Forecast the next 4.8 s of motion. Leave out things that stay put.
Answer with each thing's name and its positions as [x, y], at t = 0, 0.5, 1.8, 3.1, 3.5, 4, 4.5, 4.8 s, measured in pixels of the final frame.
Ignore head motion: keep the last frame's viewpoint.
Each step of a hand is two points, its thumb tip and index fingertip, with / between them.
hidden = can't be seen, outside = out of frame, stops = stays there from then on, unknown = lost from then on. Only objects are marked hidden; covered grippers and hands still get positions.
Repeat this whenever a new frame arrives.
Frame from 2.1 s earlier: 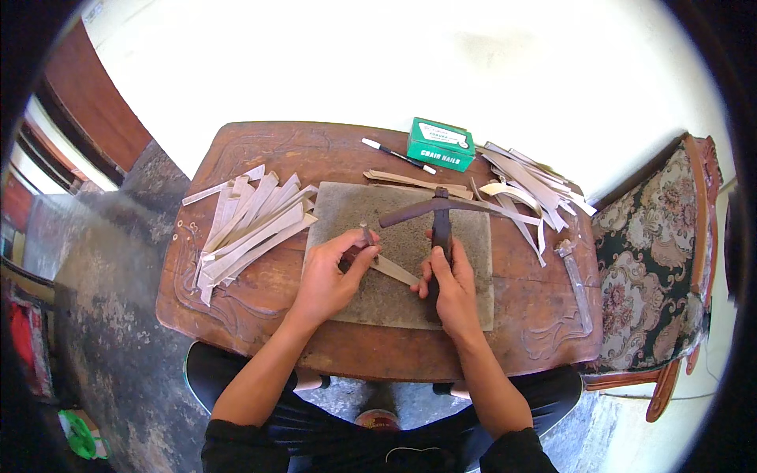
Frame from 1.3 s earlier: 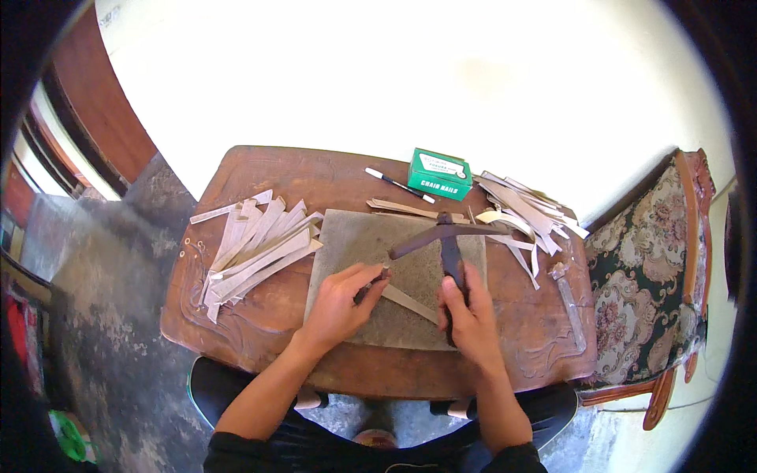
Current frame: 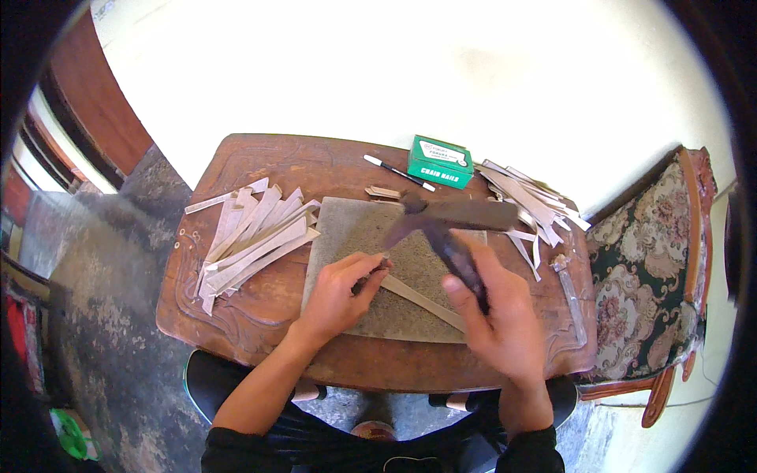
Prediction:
dark cobbler's hammer: [440, 239] [448, 237] [440, 241] [470, 247] [449, 251] [443, 252] [450, 246] [463, 239]
right hand: [445, 284]/[451, 233] [446, 284]/[450, 240] [433, 263]/[425, 261] [466, 292]/[473, 255] [456, 296]/[463, 253] [453, 292]/[460, 250] [450, 292]/[454, 249] [455, 278]/[452, 256]

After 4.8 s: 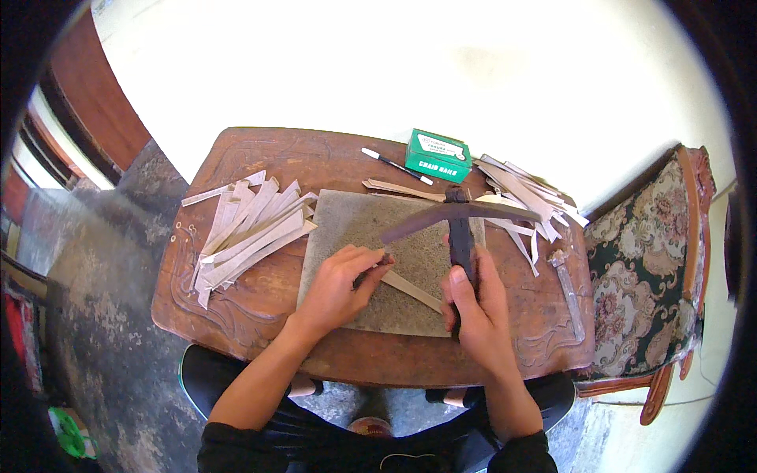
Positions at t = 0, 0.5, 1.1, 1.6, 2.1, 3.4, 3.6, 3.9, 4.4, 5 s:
dark cobbler's hammer: [460, 232] [441, 239] [440, 239] [440, 240] [448, 240] [450, 238] [446, 243] [447, 245] [457, 237] [457, 238]
small metal hole punch: [387, 260] [370, 247] [378, 250] [393, 258] [394, 260] [394, 264] [394, 263] [394, 264] [380, 248] [380, 252]
right hand: [452, 271]/[449, 249] [434, 262]/[427, 256] [433, 262]/[426, 255] [433, 263]/[427, 250] [439, 264]/[437, 255] [457, 282]/[462, 238] [453, 284]/[460, 241] [454, 284]/[463, 248] [449, 259]/[439, 247] [449, 256]/[440, 255]

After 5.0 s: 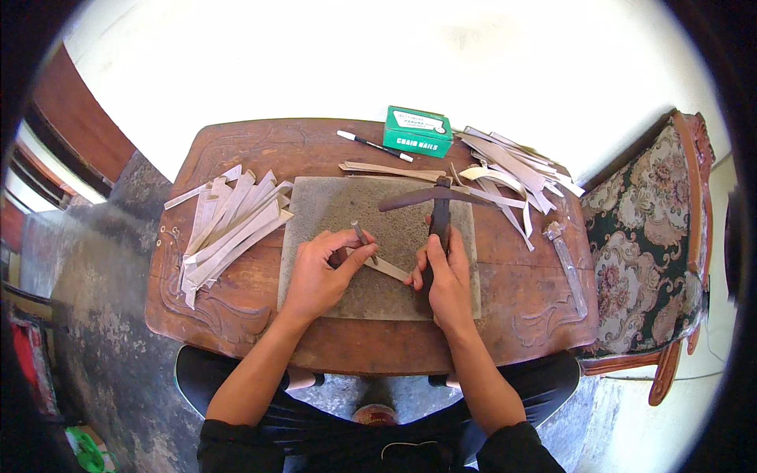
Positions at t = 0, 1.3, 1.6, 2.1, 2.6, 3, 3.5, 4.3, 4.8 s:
dark cobbler's hammer: [440, 215] [440, 229] [442, 222] [432, 227] [430, 226] [449, 214] [444, 223] [441, 223] [464, 221]
small metal hole punch: [361, 235] [380, 248] [381, 247] [383, 251] [381, 249] [378, 249] [364, 238] [374, 241] [388, 248]
tan leather strip: [377, 263] [389, 270] [387, 269] [389, 270] [387, 269] [384, 269] [381, 265] [385, 267] [392, 271]
left hand: [368, 252]/[367, 246] [378, 261]/[378, 249] [376, 262]/[377, 251] [378, 262]/[379, 251] [377, 262]/[378, 250] [375, 261]/[378, 249] [371, 252]/[371, 248] [380, 258]/[380, 248] [385, 265]/[387, 255]
right hand: [433, 234]/[424, 234] [447, 273]/[453, 223] [449, 270]/[455, 219] [446, 271]/[448, 220] [442, 271]/[446, 223] [446, 255]/[449, 225] [436, 244]/[428, 239] [433, 245]/[426, 242] [456, 260]/[460, 239]

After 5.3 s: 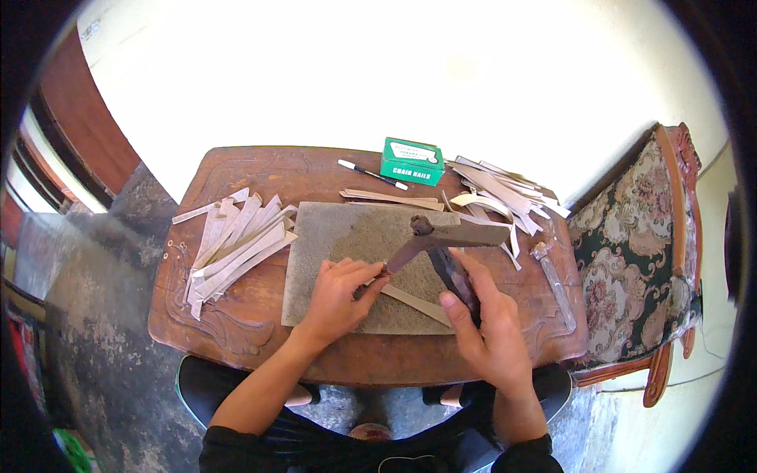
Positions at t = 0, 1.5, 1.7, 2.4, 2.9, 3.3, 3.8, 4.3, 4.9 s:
dark cobbler's hammer: [440, 257] [434, 250] [432, 253] [435, 246] [434, 247] [455, 244] [446, 255] [456, 249] [446, 254]
right hand: [446, 299]/[455, 254] [441, 290]/[451, 243] [440, 288]/[448, 247] [430, 267]/[424, 253] [429, 267]/[424, 251] [456, 282]/[463, 244] [451, 293]/[456, 249] [458, 290]/[467, 241] [454, 291]/[461, 248]

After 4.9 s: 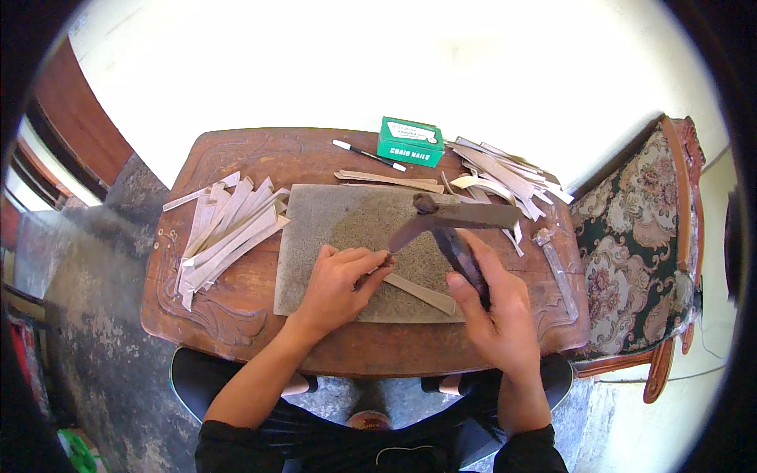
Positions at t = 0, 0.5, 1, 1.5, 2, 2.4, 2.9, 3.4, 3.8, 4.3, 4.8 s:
dark cobbler's hammer: [447, 239] [447, 241] [448, 231] [447, 231] [446, 231] [472, 227] [449, 230] [464, 224] [450, 234] [461, 238] [455, 232]
small metal hole punch: [389, 259] [387, 258] [367, 248] [376, 253] [391, 255] [394, 258] [397, 262] [397, 257] [396, 259] [395, 259] [383, 252]
left hand: [386, 273]/[387, 263] [386, 273]/[387, 263] [375, 263]/[378, 258] [379, 269]/[381, 262] [390, 274]/[391, 262] [392, 275]/[393, 263] [396, 274]/[396, 262] [395, 275]/[395, 262] [395, 274]/[395, 261] [392, 274]/[392, 264] [388, 269]/[388, 259]
right hand: [455, 279]/[463, 232] [451, 275]/[460, 233] [443, 251]/[438, 237] [442, 251]/[436, 238] [440, 252]/[436, 235] [472, 265]/[480, 225] [461, 272]/[464, 220] [464, 272]/[470, 217] [459, 271]/[464, 223] [459, 278]/[466, 233] [449, 252]/[443, 240]

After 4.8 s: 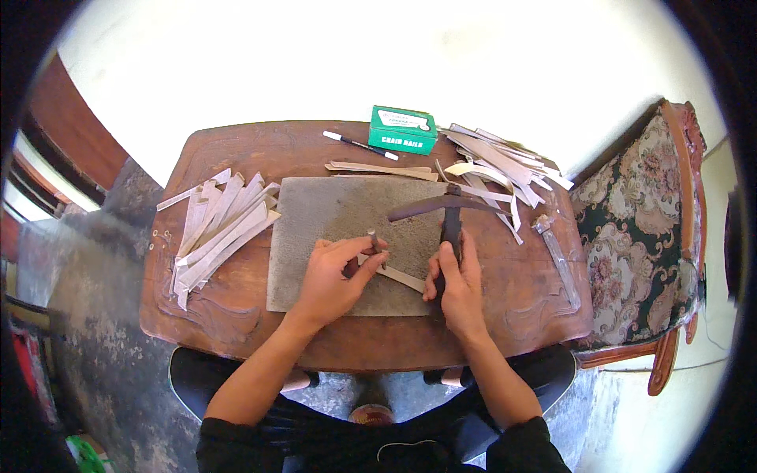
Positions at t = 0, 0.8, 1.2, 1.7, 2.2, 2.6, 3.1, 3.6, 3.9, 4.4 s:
dark cobbler's hammer: [451, 222] [442, 225] [440, 226] [461, 216] [453, 237] [452, 240] [445, 237] [457, 218] [446, 229] [444, 231]
small metal hole punch: [376, 245] [381, 250] [391, 257] [391, 257] [393, 257] [394, 258] [393, 259] [384, 250] [377, 249] [383, 254]
tan leather strip: [381, 268] [388, 272] stops
left hand: [382, 262]/[382, 251] [385, 269]/[386, 258] [391, 273]/[390, 262] [393, 271]/[391, 261] [395, 270]/[393, 262] [396, 271]/[392, 260] [396, 270]/[393, 262] [388, 265]/[388, 258] [386, 262]/[386, 258] [388, 270]/[386, 264]
right hand: [445, 243]/[439, 230] [436, 247]/[433, 233] [434, 249]/[431, 234] [455, 249]/[455, 227] [457, 281]/[467, 233] [460, 283]/[471, 244] [457, 280]/[466, 231] [452, 241]/[443, 229] [441, 251]/[437, 238] [440, 252]/[435, 238]

